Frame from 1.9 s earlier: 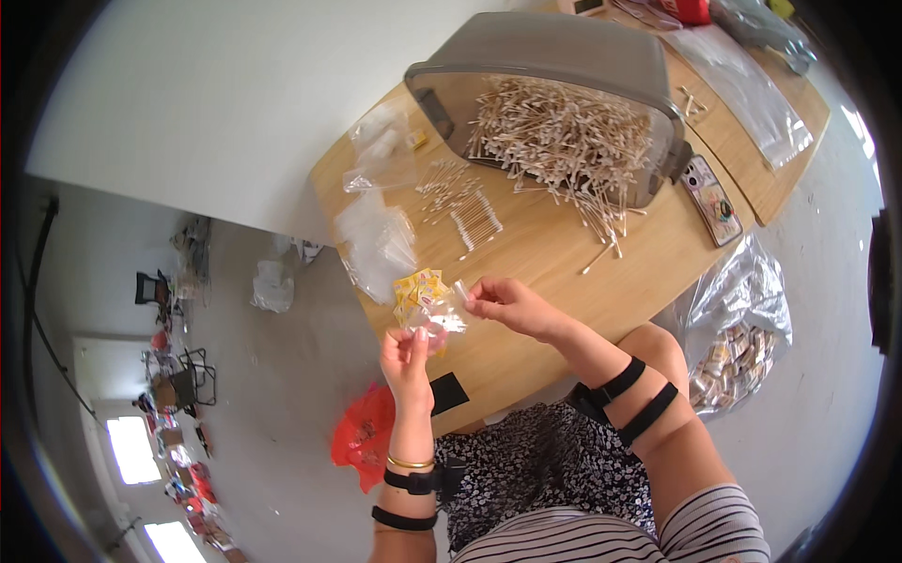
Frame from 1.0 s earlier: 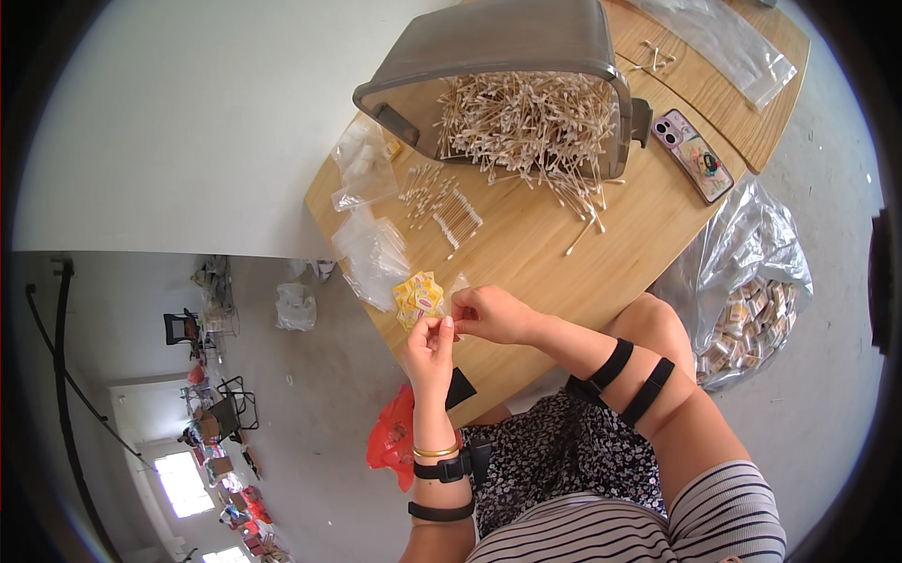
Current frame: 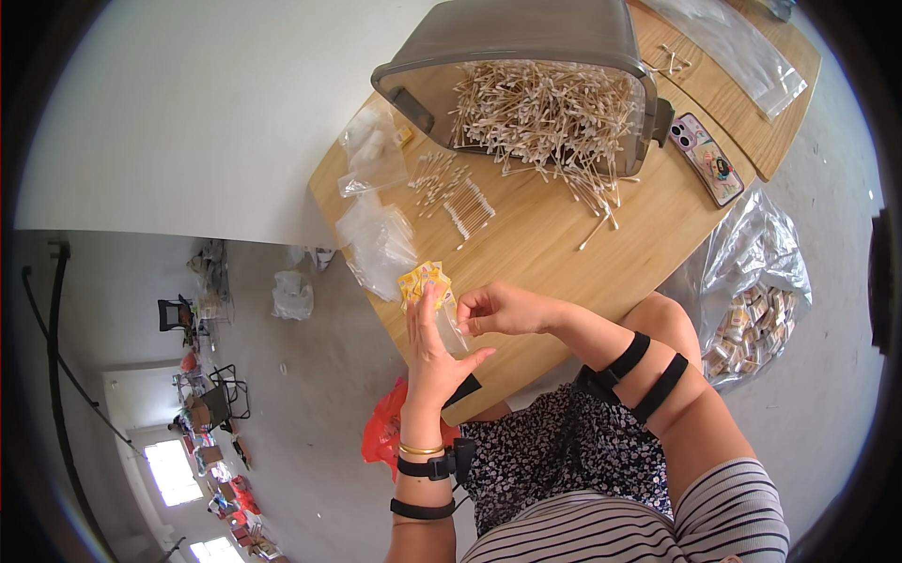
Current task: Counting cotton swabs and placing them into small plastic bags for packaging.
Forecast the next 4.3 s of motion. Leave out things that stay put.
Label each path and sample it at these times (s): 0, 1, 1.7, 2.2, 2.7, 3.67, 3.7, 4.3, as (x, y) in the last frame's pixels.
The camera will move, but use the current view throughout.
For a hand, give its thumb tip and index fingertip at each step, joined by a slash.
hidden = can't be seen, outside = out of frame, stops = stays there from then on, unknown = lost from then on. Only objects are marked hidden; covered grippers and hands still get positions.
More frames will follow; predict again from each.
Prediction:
small clear plastic bag: (451, 329) (431, 362) (404, 417) (407, 404) (417, 391) hidden hidden hidden
left hand: (488, 344)/(429, 285) (477, 364)/(438, 337) (435, 427)/(413, 404) (441, 419)/(421, 388) (454, 397)/(425, 365) (465, 233)/(452, 222) (464, 234)/(450, 223) (446, 173)/(415, 162)
right hand: (464, 332)/(466, 332) (455, 337)/(469, 338) (470, 309)/(483, 316) (474, 309)/(485, 317) (475, 305)/(488, 311) (527, 205)/(519, 221) (528, 206)/(520, 222) (517, 209)/(510, 225)

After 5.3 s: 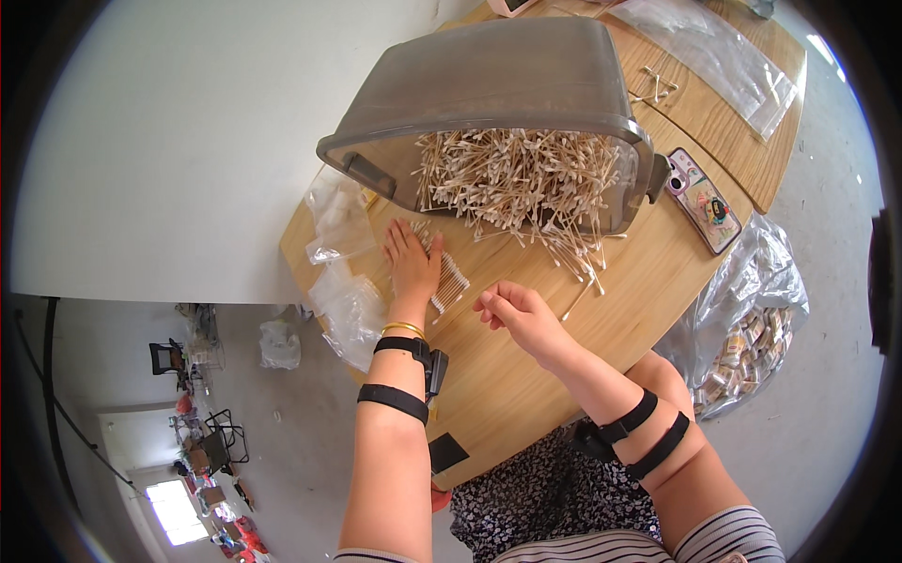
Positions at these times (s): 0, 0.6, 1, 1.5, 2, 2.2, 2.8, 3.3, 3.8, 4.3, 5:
small batch of cotton swabs: (433, 270) (433, 269) (438, 277) (444, 286) (451, 296) (451, 296) (452, 296) (449, 293) stops
right hand: (484, 295)/(477, 309) (488, 293)/(481, 308) (489, 289)/(481, 304) (500, 272)/(491, 287) (504, 270)/(494, 287) (499, 275)/(489, 290) (502, 275)/(492, 290) (497, 277)/(489, 293) (493, 281)/(484, 295) (511, 278)/(493, 270) (475, 264)/(465, 249)

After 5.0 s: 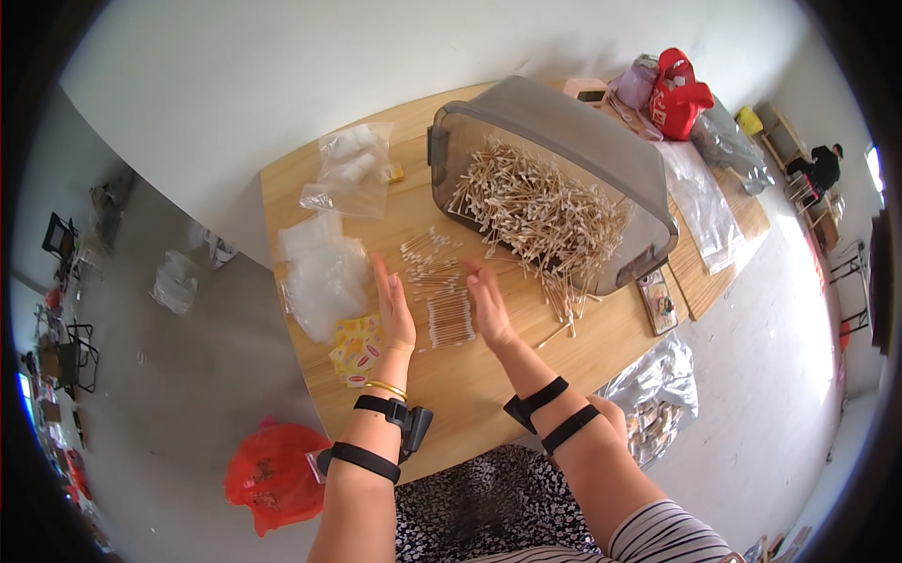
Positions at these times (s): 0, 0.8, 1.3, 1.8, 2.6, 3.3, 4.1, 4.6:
small batch of cotton swabs: (440, 289) (443, 286) (444, 296) (443, 306) (449, 310) (445, 310) (441, 309) (438, 308)
left hand: (393, 275)/(374, 254) (425, 259)/(399, 237) (457, 270)/(428, 234) (462, 300)/(429, 256) (468, 316)/(435, 266) unknown
right hand: (474, 277)/(464, 261) (467, 248)/(451, 235) (529, 306)/(512, 300) (511, 295)/(493, 296) (500, 291)/(483, 296) (493, 288)/(475, 294) stops

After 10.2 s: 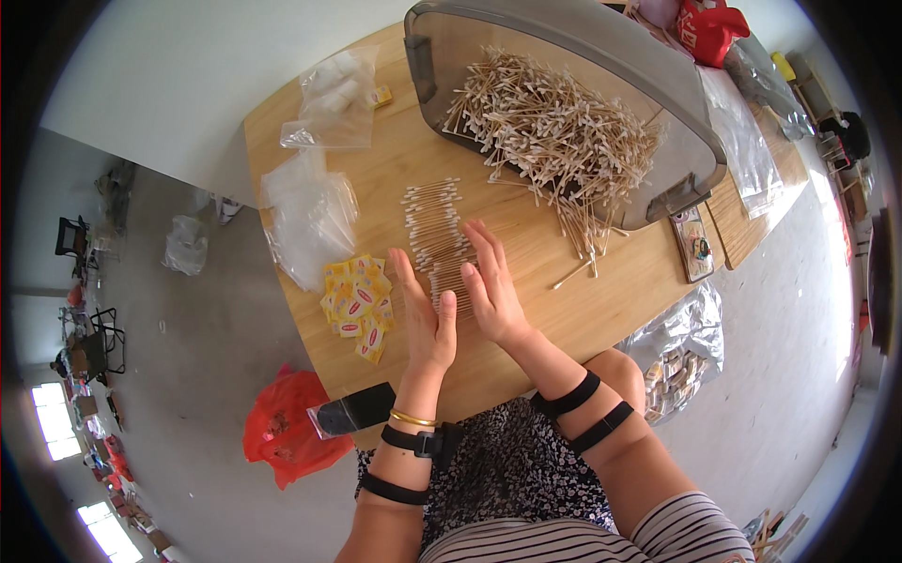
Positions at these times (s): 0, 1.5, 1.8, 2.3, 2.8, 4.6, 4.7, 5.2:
left hand: (460, 292)/(398, 253) (401, 201)/(381, 179) (458, 206)/(415, 165) (465, 206)/(431, 175) (473, 233)/(433, 189) (451, 536)/(454, 534) (450, 536)/(454, 534) (441, 538)/(444, 534)
right hand: (467, 265)/(472, 226) (442, 189)/(438, 162) (495, 182)/(480, 159) (529, 225)/(505, 209) (525, 213)/(499, 205) (406, 373)/(397, 357) (411, 367)/(403, 350) (420, 361)/(415, 337)

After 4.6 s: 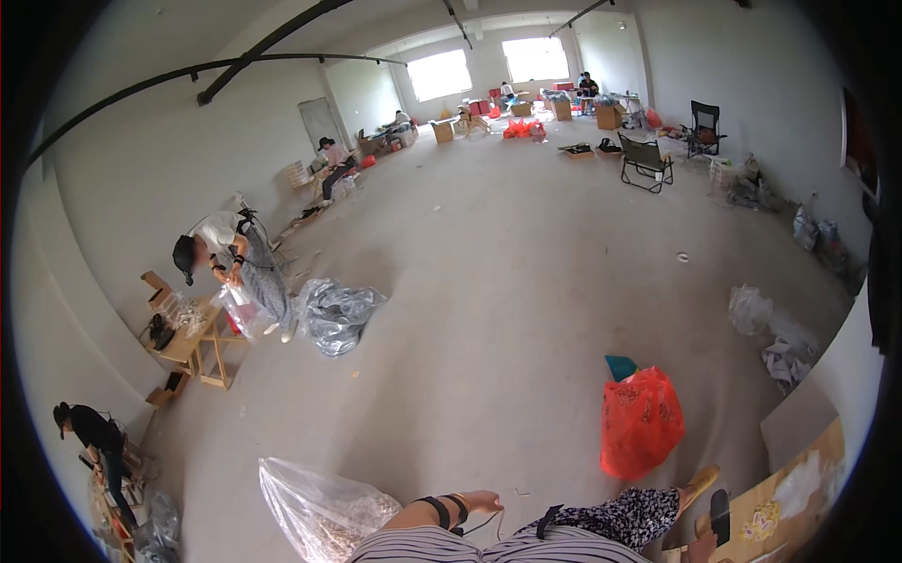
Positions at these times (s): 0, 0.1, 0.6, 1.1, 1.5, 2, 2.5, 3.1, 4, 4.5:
left hand: (506, 509)/(496, 507) (507, 509)/(497, 507) (511, 502)/(503, 500) (507, 501)/(500, 498) (504, 483)/(504, 478) (536, 496)/(529, 492) (520, 496)/(509, 495) (518, 496)/(506, 494) (663, 524)/(669, 518) (725, 559)/(725, 556)
right hand: (696, 529)/(705, 523) (695, 532)/(705, 527) (690, 536)/(702, 534) (691, 541)/(701, 539) (689, 548)/(689, 549) (689, 557)/(697, 558) (692, 543)/(704, 538) (696, 543)/(706, 543) outside outside

